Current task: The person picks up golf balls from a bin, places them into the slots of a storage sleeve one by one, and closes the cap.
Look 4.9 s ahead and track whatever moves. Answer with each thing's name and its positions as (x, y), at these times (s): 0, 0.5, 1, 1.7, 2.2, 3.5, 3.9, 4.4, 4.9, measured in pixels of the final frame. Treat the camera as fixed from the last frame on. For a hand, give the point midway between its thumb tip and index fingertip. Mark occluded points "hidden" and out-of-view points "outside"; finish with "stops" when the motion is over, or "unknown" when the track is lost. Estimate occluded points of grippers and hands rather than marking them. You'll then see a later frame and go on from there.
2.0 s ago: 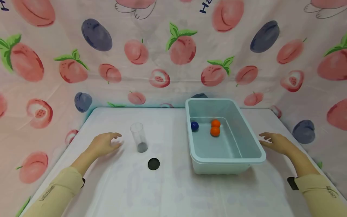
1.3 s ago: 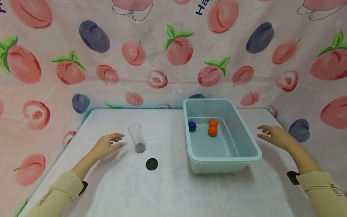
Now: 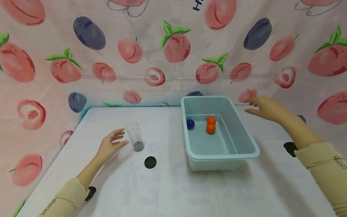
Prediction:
blue golf ball: (190, 124) (190, 124) (190, 124) (190, 124) (190, 124) (190, 127) (191, 126) (193, 121) (195, 115)
left hand: (128, 135) (132, 133) (136, 131) (136, 131) (136, 131) (136, 131) (136, 132) (139, 132) (144, 128)
right hand: (246, 108) (231, 107) (216, 106) (196, 112) (191, 117) (192, 123) (191, 123) (195, 118) (198, 111)

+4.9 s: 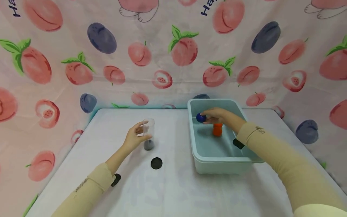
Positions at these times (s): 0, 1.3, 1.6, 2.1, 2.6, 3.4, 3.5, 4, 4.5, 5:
clear plastic storage sleeve: (149, 134) (173, 123) (175, 122) (177, 122) (178, 122) (176, 123) (176, 123) (175, 124) stops
blue golf ball: (201, 118) (201, 110) (198, 110) (194, 111) (170, 130) (169, 131) (169, 132) (169, 133) stops
left hand: (151, 129) (178, 118) (181, 118) (184, 119) (183, 119) (180, 119) stops
right hand: (204, 114) (205, 105) (201, 106) (197, 107) (198, 107) (206, 110) (208, 110) (213, 115) (216, 117) (219, 119)

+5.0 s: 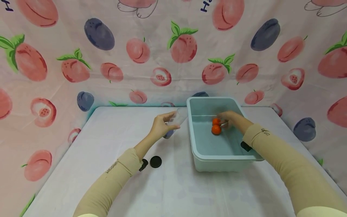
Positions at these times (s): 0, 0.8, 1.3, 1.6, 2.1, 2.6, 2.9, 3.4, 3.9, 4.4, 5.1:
orange golf ball: (216, 130) (207, 134) (198, 139) (198, 137) (199, 129) (199, 124) (200, 122) (201, 116) (199, 111) (196, 109) (183, 115)
right hand: (218, 117) (206, 128) (195, 136) (195, 135) (197, 128) (198, 124) (199, 119) (200, 114) (199, 108) (196, 107) (192, 106)

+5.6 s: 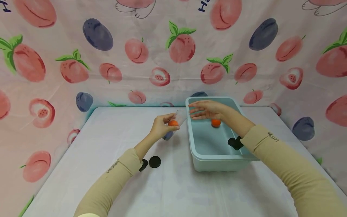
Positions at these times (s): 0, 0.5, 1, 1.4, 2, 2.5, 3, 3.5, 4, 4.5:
orange golf ball: (216, 122) (216, 122) (216, 122) (216, 122) (216, 122) (218, 122) (209, 127) (196, 130) stops
right hand: (191, 105) (197, 104) (208, 103) (209, 109) (217, 114) (217, 116) (208, 124) (196, 126) (196, 129) (194, 131)

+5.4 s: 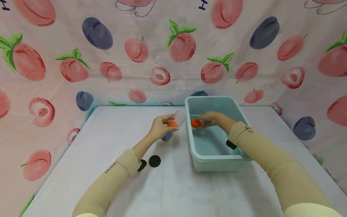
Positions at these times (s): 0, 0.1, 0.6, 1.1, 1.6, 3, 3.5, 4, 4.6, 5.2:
clear plastic storage sleeve: (173, 126) (174, 125) (173, 124) (173, 123) (175, 123) (172, 124) (168, 124) (160, 125) (152, 127) (143, 130)
blue golf ball: (167, 136) (167, 135) (166, 134) (167, 133) (169, 133) (168, 133) (164, 133) (158, 134) (152, 137) (143, 140)
orange golf ball: (172, 127) (172, 126) (172, 125) (172, 124) (174, 124) (171, 124) (167, 124) (160, 125) (152, 127) (143, 130)
orange golf ball: (196, 123) (196, 122) (195, 117) (194, 111) (190, 109) (176, 117) (170, 116) (161, 117) (152, 120) (143, 122)
left hand: (178, 121) (178, 121) (177, 119) (178, 118) (179, 118) (177, 119) (171, 119) (163, 121) (154, 123) (145, 126)
right hand: (197, 121) (197, 119) (196, 114) (196, 109) (191, 105) (189, 104) (186, 106) (182, 112) (170, 128) (152, 153)

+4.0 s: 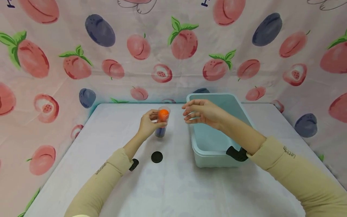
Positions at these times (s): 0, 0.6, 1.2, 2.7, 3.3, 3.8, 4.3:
clear plastic storage sleeve: (162, 122) (154, 125) (146, 127) (135, 135) stops
blue golf ball: (160, 131) (154, 134) (146, 137) (138, 143) stops
orange golf ball: (162, 122) (154, 124) (146, 127) (135, 135) stops
orange golf ball: (163, 115) (154, 117) (146, 119) (133, 128) stops
left hand: (165, 118) (156, 120) (147, 123) (136, 132) stops
right hand: (185, 109) (172, 124) (154, 149) (154, 155) (153, 157) (154, 160) (154, 156)

